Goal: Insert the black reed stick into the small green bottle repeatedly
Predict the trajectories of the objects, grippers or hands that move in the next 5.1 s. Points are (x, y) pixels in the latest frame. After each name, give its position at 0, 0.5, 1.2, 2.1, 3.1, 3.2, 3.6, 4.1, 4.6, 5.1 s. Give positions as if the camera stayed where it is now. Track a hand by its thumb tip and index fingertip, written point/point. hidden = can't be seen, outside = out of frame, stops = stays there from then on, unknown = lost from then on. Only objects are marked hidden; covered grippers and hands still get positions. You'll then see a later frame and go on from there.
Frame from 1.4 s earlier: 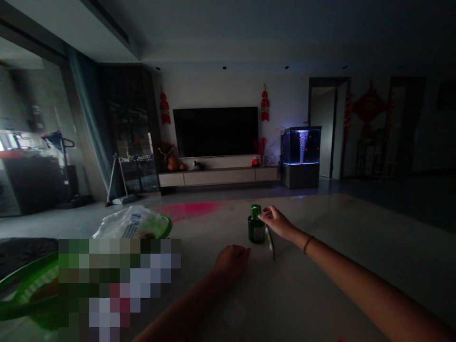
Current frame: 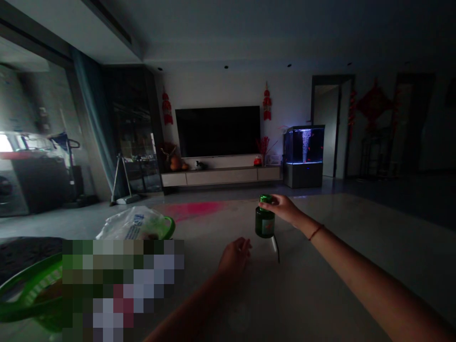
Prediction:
small green glass bottle: (265, 223) (263, 233) (251, 242) (246, 239) (249, 238) (249, 239) stops
shiny green bottle cap: (266, 201) (263, 207) (255, 218) (254, 218) (258, 219) (257, 220) (260, 219) (259, 220) (262, 221) (264, 222)
left hand: (249, 238)/(251, 249) (246, 231)/(260, 240) (244, 230)/(261, 238) (233, 230)/(248, 236) (237, 228)/(250, 235) (237, 228)/(250, 236) (238, 228)/(251, 236) (237, 229)/(251, 235) (239, 229)/(253, 237) (240, 229)/(253, 239)
right hand: (260, 205)/(261, 203) (259, 213)/(259, 211) (255, 230)/(246, 221) (250, 220)/(252, 217) (260, 222)/(249, 210) (256, 216)/(250, 200) (263, 221)/(259, 208) (263, 220)/(260, 213) (263, 219)/(259, 212) (263, 216)/(263, 217)

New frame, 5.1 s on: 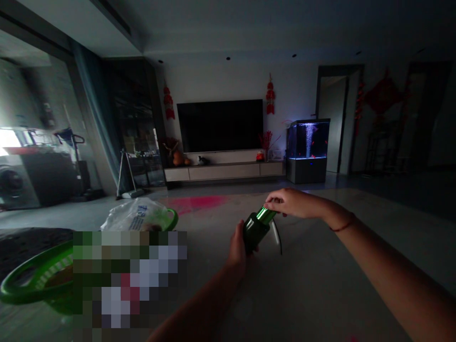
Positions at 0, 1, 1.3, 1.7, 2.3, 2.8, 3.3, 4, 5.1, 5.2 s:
shiny green bottle cap: (266, 214) (265, 212) (265, 212) (266, 212) (268, 213) (270, 211) (280, 208) (296, 221) (309, 230) (309, 230)
right hand: (265, 208)/(265, 209) (270, 213)/(263, 204) (269, 211)/(262, 198) (269, 213)/(263, 204) (269, 216)/(266, 210) (277, 218)/(264, 206) (288, 215)/(276, 204) (303, 227)/(294, 218) (318, 240)/(310, 229) (318, 240)/(308, 228)

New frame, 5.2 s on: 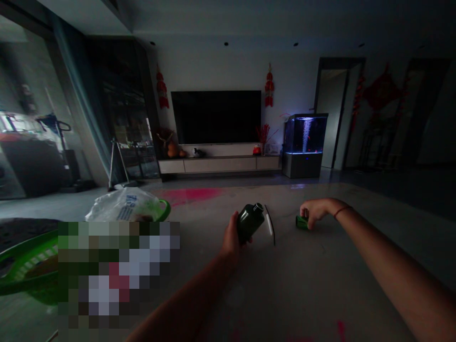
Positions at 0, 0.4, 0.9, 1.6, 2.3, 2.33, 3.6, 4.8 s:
small green glass bottle: (249, 222) (249, 222) (249, 222) (249, 222) (249, 223) (249, 223) (250, 222) (264, 219)
shiny green bottle cap: (302, 222) (304, 224) (304, 224) (311, 216) (310, 220) (310, 221) stops
left hand: (236, 213)/(249, 220) (237, 212)/(250, 220) (236, 212)/(249, 222) (236, 213)/(248, 221) (236, 213)/(249, 221) (236, 212)/(249, 221) (238, 212)/(251, 221) (257, 231)/(253, 216)
right hand: (310, 232)/(301, 221) (296, 226)/(288, 210) (297, 223)/(290, 215) (304, 216)/(297, 208) (309, 222)/(303, 217) (309, 223)/(303, 217) (257, 229)/(247, 204) (265, 220)/(256, 193)

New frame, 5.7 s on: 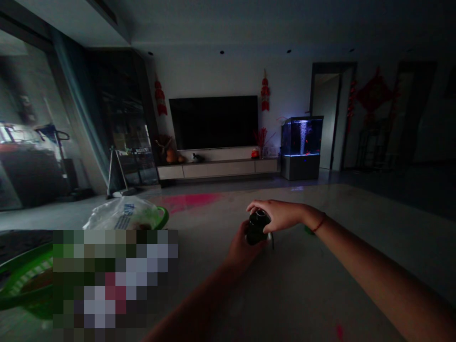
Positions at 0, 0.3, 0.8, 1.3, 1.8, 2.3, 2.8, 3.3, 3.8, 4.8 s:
short white wick stick: (269, 236) (269, 236) (269, 236) (269, 236) (269, 236) (259, 228) (255, 228) (252, 221) (247, 205) (247, 200)
right hand: (267, 232)/(248, 212) (264, 233)/(247, 214) (271, 219)/(267, 215) (269, 225)/(265, 227) (275, 232)/(269, 234) (271, 237)/(268, 242) (270, 234)/(267, 236) (269, 216)/(268, 215) (267, 194)/(268, 193) (252, 188)/(253, 187)

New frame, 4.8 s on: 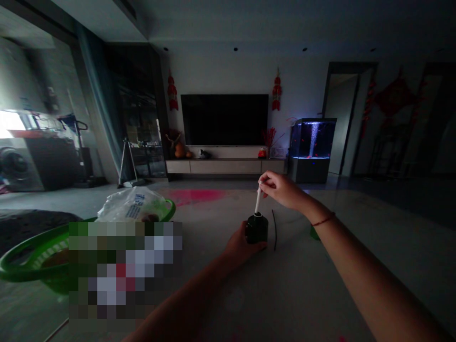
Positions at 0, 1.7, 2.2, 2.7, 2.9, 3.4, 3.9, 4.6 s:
short white wick stick: (258, 199) (260, 208) (259, 210) stops
right hand: (260, 187)/(261, 186) (261, 205)/(260, 207) (260, 208)/(259, 209) (261, 211)/(260, 211) (262, 211)/(260, 210) (262, 211)/(260, 212) (261, 213)/(260, 213) (261, 207)/(261, 208)

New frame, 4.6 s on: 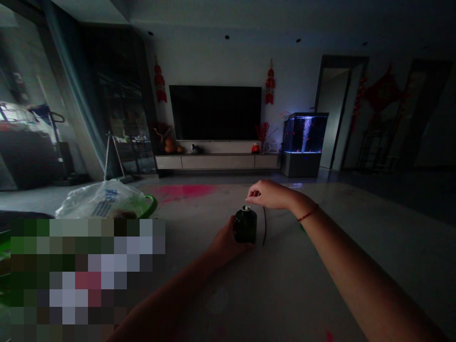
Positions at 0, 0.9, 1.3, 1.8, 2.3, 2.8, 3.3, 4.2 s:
thin black reed stick: (266, 225) (268, 224) (275, 228) (261, 201) (261, 155) (249, 173) (250, 178) (255, 187)
right hand: (247, 202)/(248, 203) (267, 224)/(266, 221) (268, 230)/(270, 228) (265, 205)/(259, 204) (255, 176)/(254, 173) (249, 191)/(248, 189) (250, 188)/(251, 188) (254, 193)/(256, 195)

